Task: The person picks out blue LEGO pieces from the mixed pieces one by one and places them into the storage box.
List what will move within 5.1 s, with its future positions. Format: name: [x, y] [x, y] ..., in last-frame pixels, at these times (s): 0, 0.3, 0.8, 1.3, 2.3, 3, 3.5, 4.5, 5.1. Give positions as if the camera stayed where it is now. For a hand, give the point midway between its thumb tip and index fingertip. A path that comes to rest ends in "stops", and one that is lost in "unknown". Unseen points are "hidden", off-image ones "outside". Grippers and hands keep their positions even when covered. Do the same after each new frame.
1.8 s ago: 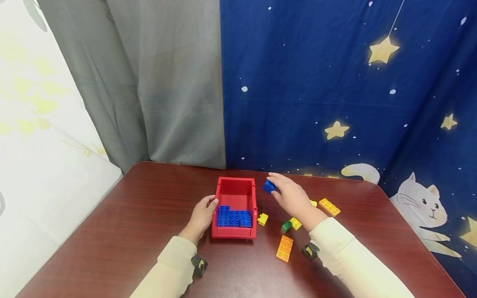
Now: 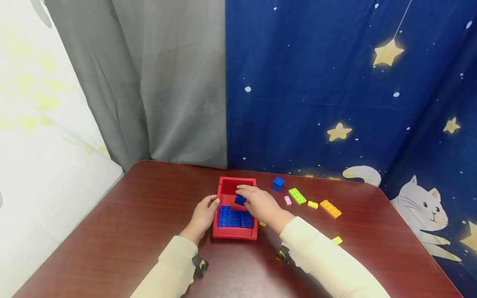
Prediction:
right hand: [235, 198] [233, 200] [231, 202] [229, 203] [227, 205] [228, 204] [227, 203] [226, 196] [231, 191]

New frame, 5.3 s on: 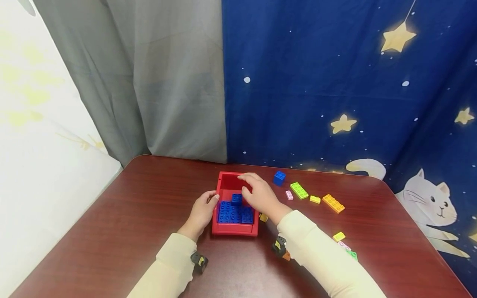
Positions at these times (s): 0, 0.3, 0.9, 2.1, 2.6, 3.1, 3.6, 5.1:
blue square LEGO brick: [279, 178] [279, 178] [279, 178] [279, 177] [277, 178] [276, 179] [277, 180] [266, 173]
right hand: [236, 183] [247, 173] [269, 165] [276, 174] [274, 176] [274, 177] [273, 178] [260, 172]

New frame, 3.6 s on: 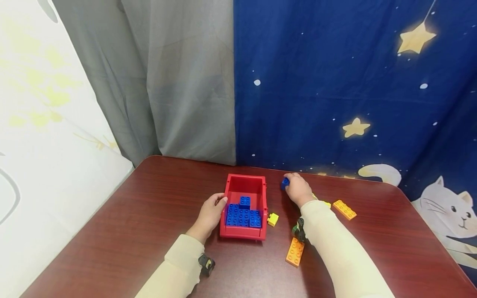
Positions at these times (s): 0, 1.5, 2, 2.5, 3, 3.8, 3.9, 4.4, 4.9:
blue square LEGO brick: [285, 183] [274, 176] [266, 179] [258, 185] [254, 193] [252, 195] [251, 195] [242, 192] [238, 191]
right hand: [282, 181] [268, 175] [260, 179] [251, 185] [247, 192] [246, 194] [245, 194] [236, 190] [232, 189]

